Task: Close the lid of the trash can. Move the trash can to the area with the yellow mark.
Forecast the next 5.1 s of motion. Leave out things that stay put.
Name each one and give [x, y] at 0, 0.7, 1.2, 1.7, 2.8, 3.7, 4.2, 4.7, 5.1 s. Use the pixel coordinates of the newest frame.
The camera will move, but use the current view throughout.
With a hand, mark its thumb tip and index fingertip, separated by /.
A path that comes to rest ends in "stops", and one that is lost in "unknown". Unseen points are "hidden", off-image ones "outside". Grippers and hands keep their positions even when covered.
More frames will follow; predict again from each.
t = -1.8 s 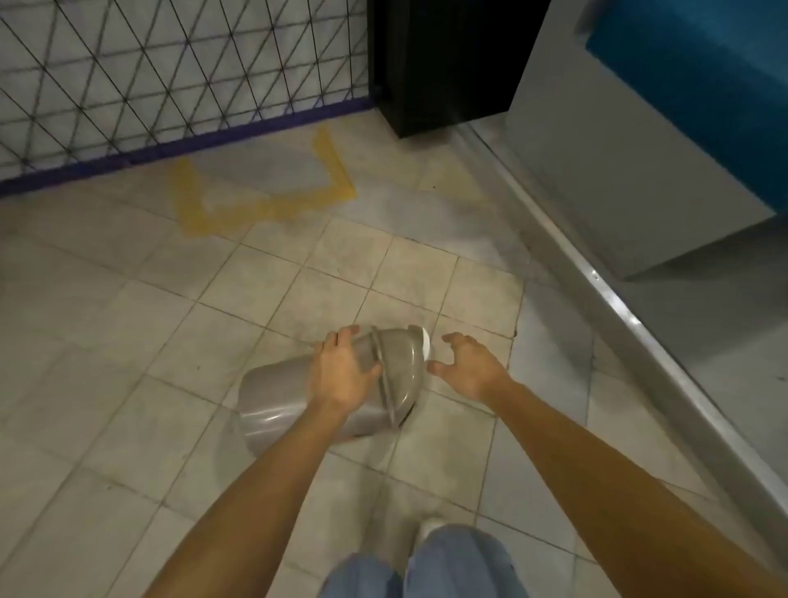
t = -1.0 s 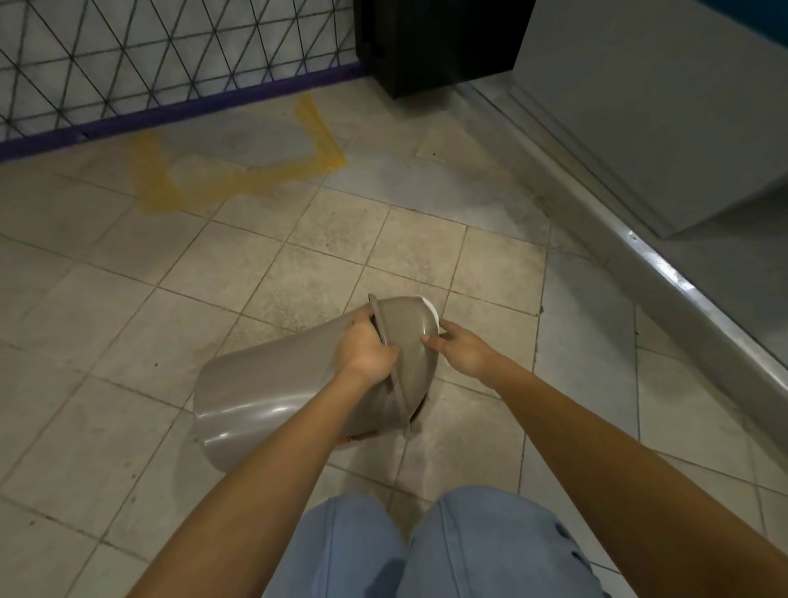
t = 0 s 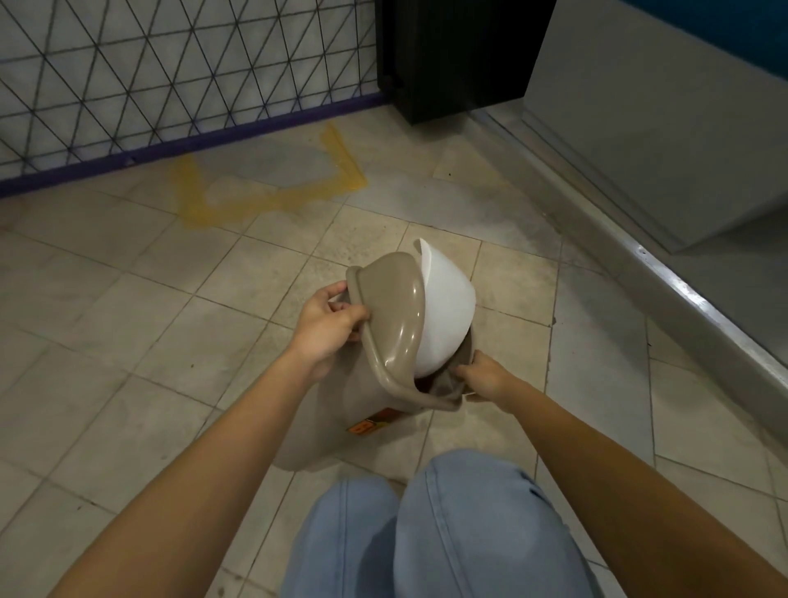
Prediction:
beige trash can with white swing lid: [379, 351] [371, 322] [339, 329] [336, 331] [323, 279] [311, 218] [288, 182] [277, 155] [275, 142]
left hand: [369, 312]/[346, 282] [313, 307]/[301, 281] [259, 344]/[270, 311] [243, 337]/[233, 310] [299, 326]/[244, 270] [292, 263]/[241, 214] [271, 223]/[222, 180] [260, 190]/[216, 155] [256, 170]/[216, 138]
right hand: [452, 369]/[454, 362] [434, 334]/[451, 308] [390, 350]/[409, 299] [383, 361]/[407, 297] [369, 322]/[385, 237] [352, 254]/[361, 180] [328, 216]/[338, 153] [315, 186]/[333, 139] [311, 168]/[328, 134]

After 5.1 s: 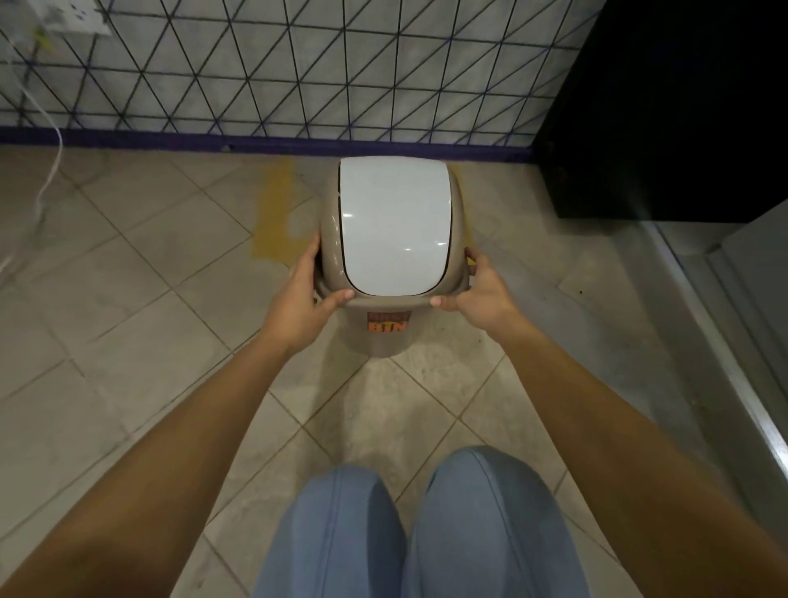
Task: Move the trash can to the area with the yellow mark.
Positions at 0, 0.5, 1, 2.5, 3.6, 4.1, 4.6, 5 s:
beige trash can with white swing lid: [393, 249] [393, 213] [381, 182] [371, 135] [375, 95] [376, 77] stops
left hand: [355, 288]/[319, 226] [356, 249]/[322, 192] [351, 213]/[315, 162] [349, 167]/[318, 121] [351, 126]/[326, 70] [350, 106]/[327, 53] [351, 105]/[322, 52] [347, 106]/[319, 77]
right hand: [427, 300]/[465, 249] [426, 262]/[459, 214] [412, 229]/[446, 185] [399, 174]/[428, 119] [403, 130]/[428, 80] [401, 111]/[425, 63] [402, 109]/[424, 63] [402, 111]/[420, 75]

